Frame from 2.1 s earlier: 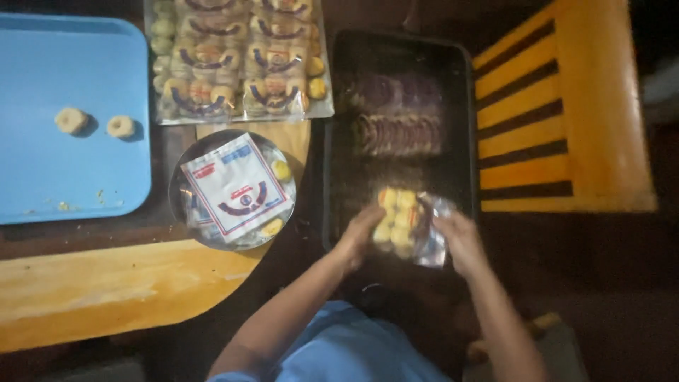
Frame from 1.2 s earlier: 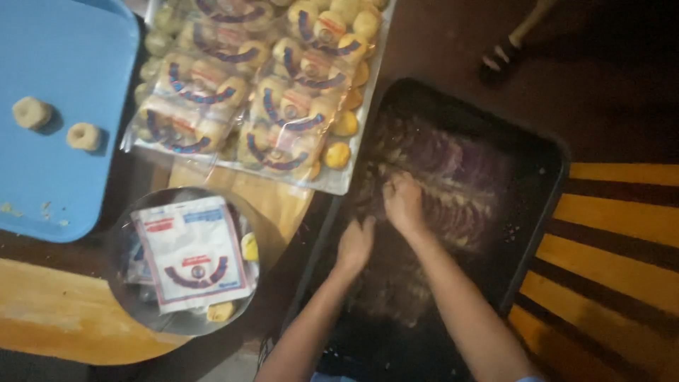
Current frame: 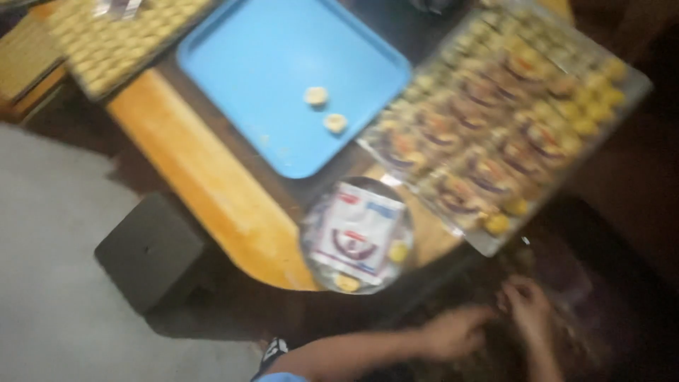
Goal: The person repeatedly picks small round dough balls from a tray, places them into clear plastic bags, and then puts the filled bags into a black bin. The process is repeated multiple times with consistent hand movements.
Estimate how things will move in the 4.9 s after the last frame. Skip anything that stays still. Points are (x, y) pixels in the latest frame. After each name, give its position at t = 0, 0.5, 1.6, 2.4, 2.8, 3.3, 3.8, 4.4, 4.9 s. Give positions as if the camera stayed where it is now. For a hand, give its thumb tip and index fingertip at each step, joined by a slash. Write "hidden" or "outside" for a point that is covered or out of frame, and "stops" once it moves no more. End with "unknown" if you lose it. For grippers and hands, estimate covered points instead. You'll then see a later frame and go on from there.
clear printed bag of dough balls: (117, 6) (117, 6) (117, 6) (117, 6) outside outside outside outside outside
left hand: (477, 337)/(500, 318) outside (213, 230)/(208, 241) outside outside outside outside outside outside
right hand: (508, 285)/(510, 282) (357, 287)/(352, 278) (266, 221)/(265, 214) outside/(176, 4) outside outside outside outside outside

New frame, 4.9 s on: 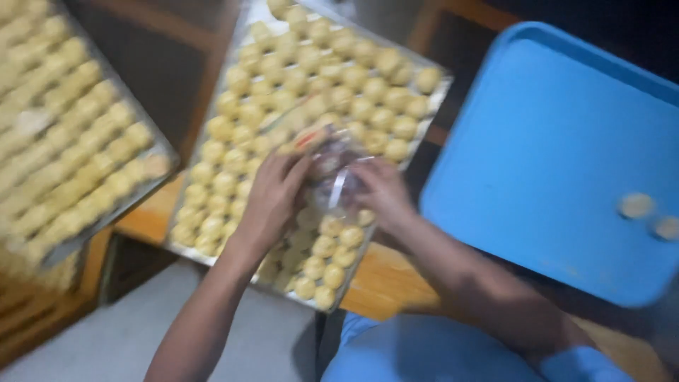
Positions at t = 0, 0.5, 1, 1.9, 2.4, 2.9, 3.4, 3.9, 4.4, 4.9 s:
clear printed bag of dough balls: (316, 151) (285, 161) (448, 290) outside outside outside outside outside outside outside
clear printed bag of dough balls: (308, 140) (296, 165) (493, 322) outside outside outside outside outside outside hidden
left hand: (312, 194)/(311, 160) (310, 208)/(315, 187) (499, 301)/(488, 246) outside outside outside outside outside outside/(676, 253) outside/(678, 262)
right hand: (341, 171)/(340, 167) (326, 171)/(320, 158) (538, 346)/(538, 351) outside outside outside outside outside outside outside

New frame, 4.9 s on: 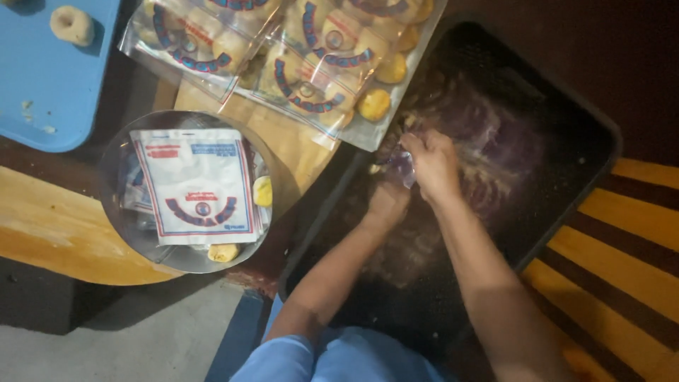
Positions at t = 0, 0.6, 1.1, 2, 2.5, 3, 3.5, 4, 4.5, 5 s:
clear printed bag of dough balls: (395, 164) (401, 159) (403, 155) (404, 234) (391, 234) (418, 252) (391, 170) (390, 153) (399, 156) (380, 143)
clear printed bag of dough balls: hidden hidden hidden (411, 253) (396, 255) (401, 260) stops
left hand: (403, 194)/(399, 177) (363, 193)/(363, 200) (370, 218)/(367, 187) (416, 234)/(393, 218) (363, 243)/(355, 236) (380, 191)/(372, 155) (380, 222)/(372, 191) (401, 166)/(376, 145) (411, 130)/(391, 135) (359, 141)/(367, 152)
right hand: (405, 137)/(408, 144) (411, 135)/(411, 136) (411, 134)/(409, 134) (412, 241)/(417, 250) (422, 237)/(418, 246) (428, 256)/(429, 254) (394, 152)/(394, 156) (378, 139)/(380, 136) (392, 180)/(394, 172) (376, 163)/(372, 166)

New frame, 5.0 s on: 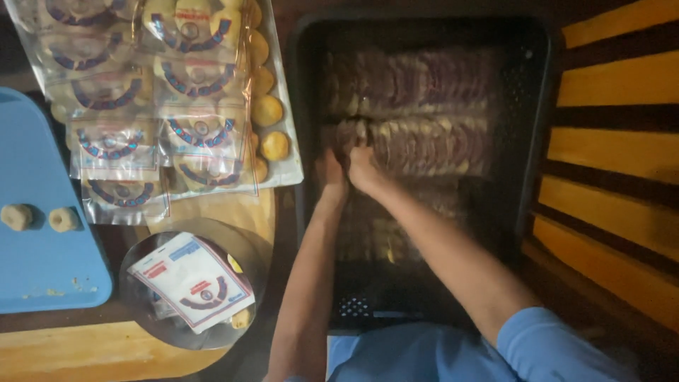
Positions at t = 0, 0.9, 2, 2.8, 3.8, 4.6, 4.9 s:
clear printed bag of dough balls: (390, 240) (397, 243) (492, 264) (489, 155) (489, 138) (477, 151) (480, 146)
left hand: (326, 154)/(339, 158) (373, 252)/(373, 225) (498, 195)/(515, 175) (450, 167)/(451, 162) (373, 179)/(388, 181) (403, 212)/(402, 188) (438, 172)/(451, 139)
right hand: (353, 163)/(353, 167) (402, 255)/(411, 245) (479, 278)/(477, 258) (478, 175)/(482, 178) (472, 163)/(488, 128) (452, 176)/(460, 155) (460, 174)/(461, 144)

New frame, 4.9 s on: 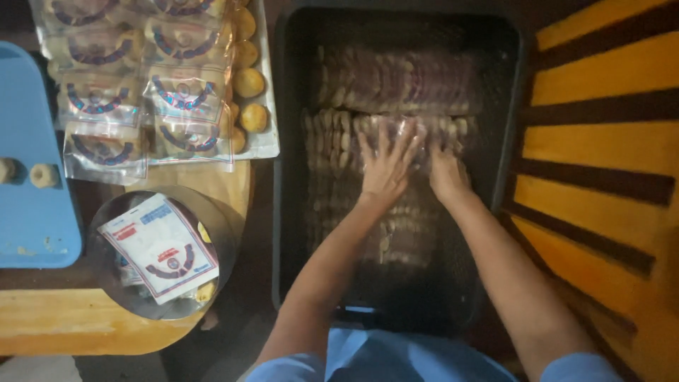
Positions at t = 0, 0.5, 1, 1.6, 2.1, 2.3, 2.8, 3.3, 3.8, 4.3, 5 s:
left hand: (411, 164)/(423, 132) (403, 161)/(418, 124) (370, 314)/(380, 307) (279, 285)/(292, 276) outside outside outside outside outside outside outside
right hand: (431, 168)/(434, 139) (429, 168)/(433, 138) (412, 278)/(417, 273) (412, 248)/(412, 239) (168, 28)/(164, 30) outside (87, 10)/(94, 27) outside/(76, 3) outside (88, 35)/(93, 45) (26, 0)/(37, 22)

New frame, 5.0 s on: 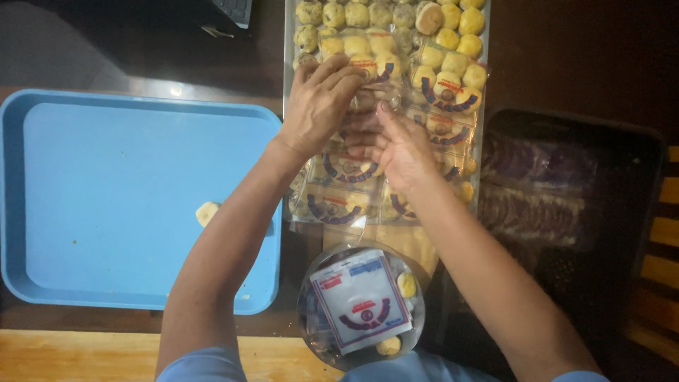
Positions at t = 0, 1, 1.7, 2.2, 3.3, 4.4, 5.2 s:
bunch of clear printed bags of dough balls: (361, 70) (359, 74) (366, 66) (518, 192) (544, 297) (528, 257) (577, 304)
left hand: (353, 88)/(361, 80) (355, 102)/(364, 96) (331, 89)/(333, 69) (453, 154)/(492, 138) (532, 289)/(512, 278) (544, 257)/(516, 237) (423, 260)/(437, 237)
right hand: (377, 104)/(362, 116) (369, 97)/(369, 104) (379, 76)/(381, 78) (579, 187)/(569, 167) (554, 304)/(554, 303) (593, 304)/(600, 286) (480, 301)/(468, 295)

